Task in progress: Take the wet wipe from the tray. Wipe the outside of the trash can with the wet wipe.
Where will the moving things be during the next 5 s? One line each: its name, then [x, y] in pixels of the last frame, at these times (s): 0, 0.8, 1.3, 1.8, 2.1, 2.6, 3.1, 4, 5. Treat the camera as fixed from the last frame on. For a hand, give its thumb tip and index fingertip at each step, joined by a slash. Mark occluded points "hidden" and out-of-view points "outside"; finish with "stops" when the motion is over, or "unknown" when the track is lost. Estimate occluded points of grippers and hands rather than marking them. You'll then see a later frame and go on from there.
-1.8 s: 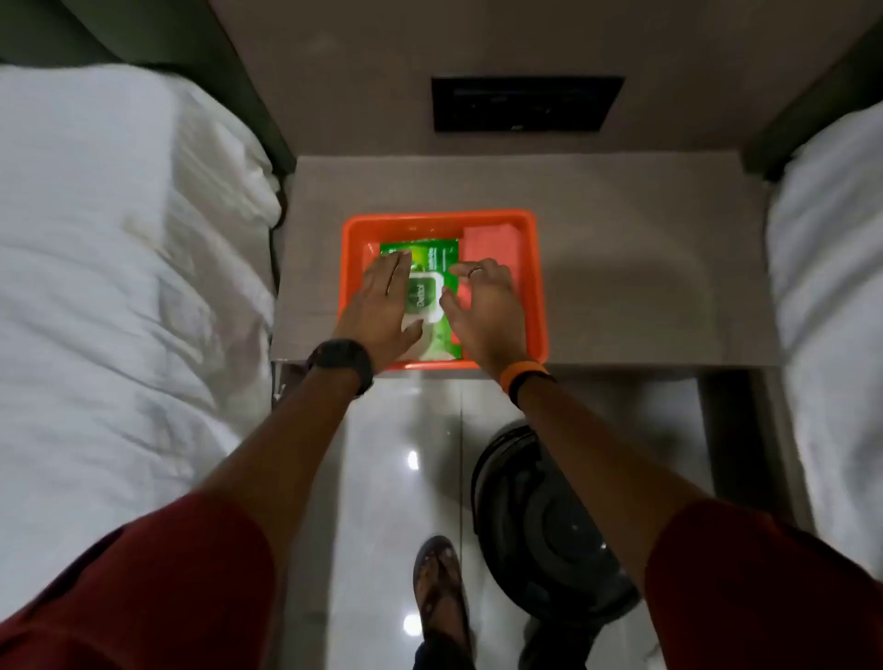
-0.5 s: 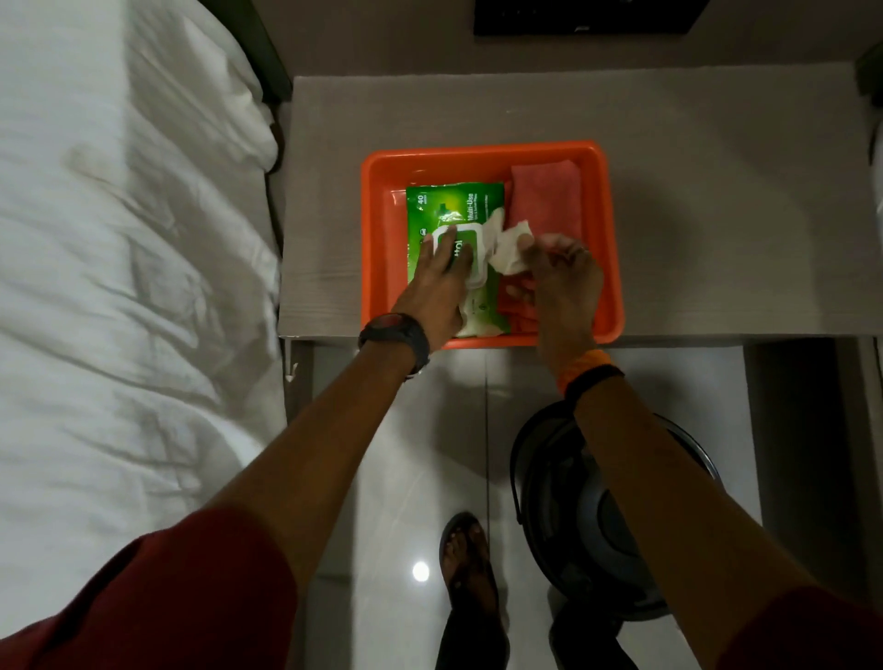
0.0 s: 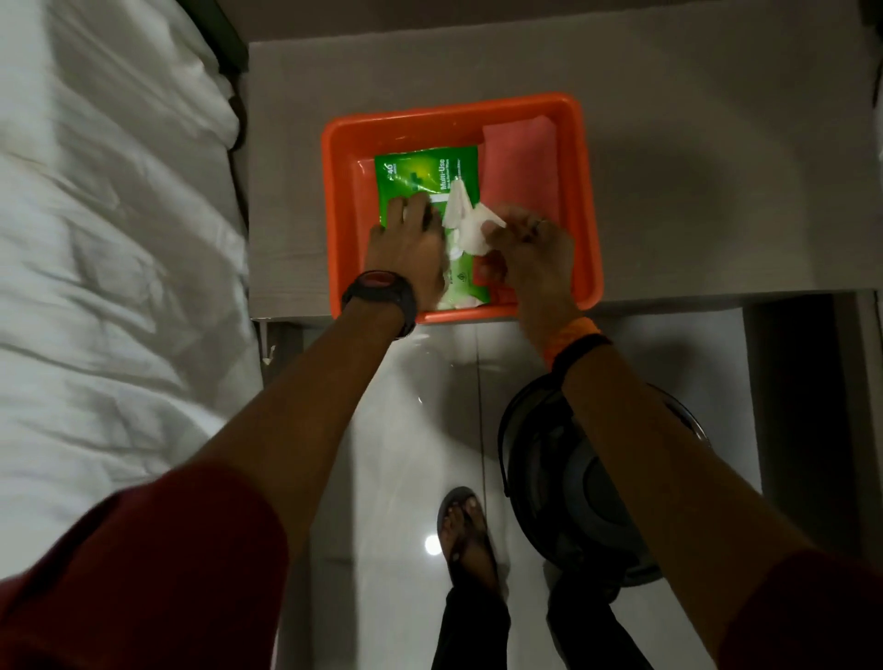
white wet wipe: [480, 229] [663, 395] [746, 461] [762, 460] [759, 458] [767, 439] [664, 486] [596, 424] [624, 439]
black pedal trash can: [596, 483] [596, 483] [596, 483] [596, 483] [596, 483] [598, 469] [577, 481] [528, 479] [554, 504]
left hand: [432, 264]/[428, 219] [662, 363]/[662, 355] [739, 448]/[734, 454] [747, 435]/[750, 438] [748, 434]/[754, 435] [721, 477]/[716, 426] [632, 538]/[635, 497] [531, 551]/[541, 517] [659, 500]/[637, 497]
right hand: [489, 231]/[488, 224] [693, 381]/[675, 361] [783, 464]/[763, 449] [798, 464]/[786, 438] [794, 449]/[749, 437] [790, 461]/[781, 455] [662, 513]/[653, 486] [588, 434]/[578, 414] [636, 440]/[606, 429]

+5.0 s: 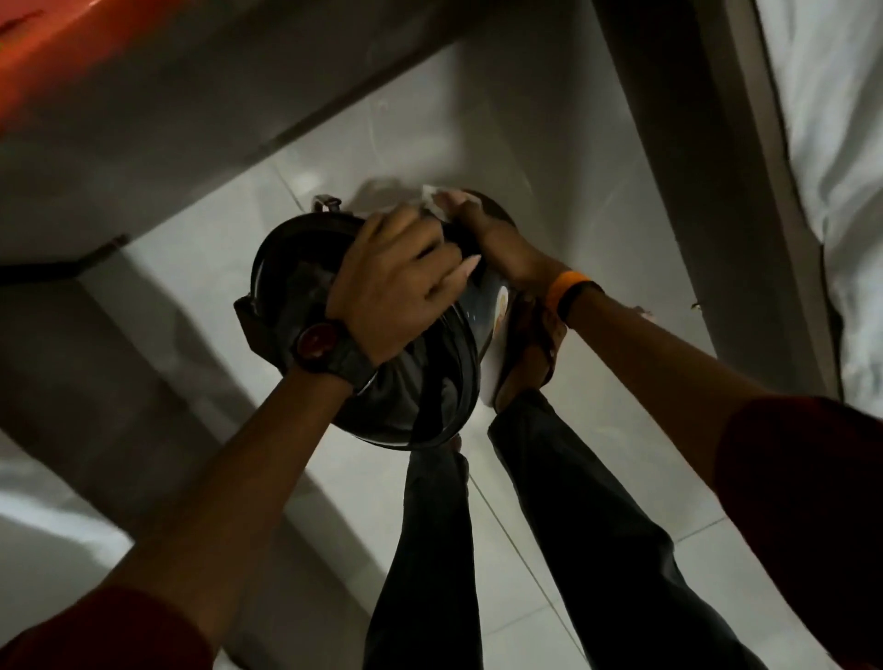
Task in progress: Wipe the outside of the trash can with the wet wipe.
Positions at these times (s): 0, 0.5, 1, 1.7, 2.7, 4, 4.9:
white wet wipe: [444, 202] [488, 206] [414, 212] [499, 163] [480, 121] [575, 188] [529, 269]
black pedal trash can: [386, 321] [409, 302] [436, 283] [420, 256] [442, 239] [454, 267] [404, 176]
left hand: [468, 248]/[451, 260] [375, 232]/[358, 266] [356, 182]/[343, 230] [423, 128]/[412, 171] [451, 168]/[417, 219] [450, 159]/[415, 218] [494, 241]/[476, 186]
right hand: [448, 193]/[428, 203] [474, 222]/[459, 202] [437, 270]/[406, 234] [494, 193]/[489, 166] [501, 157]/[499, 130] [576, 210]/[560, 212] [529, 270]/[522, 275]

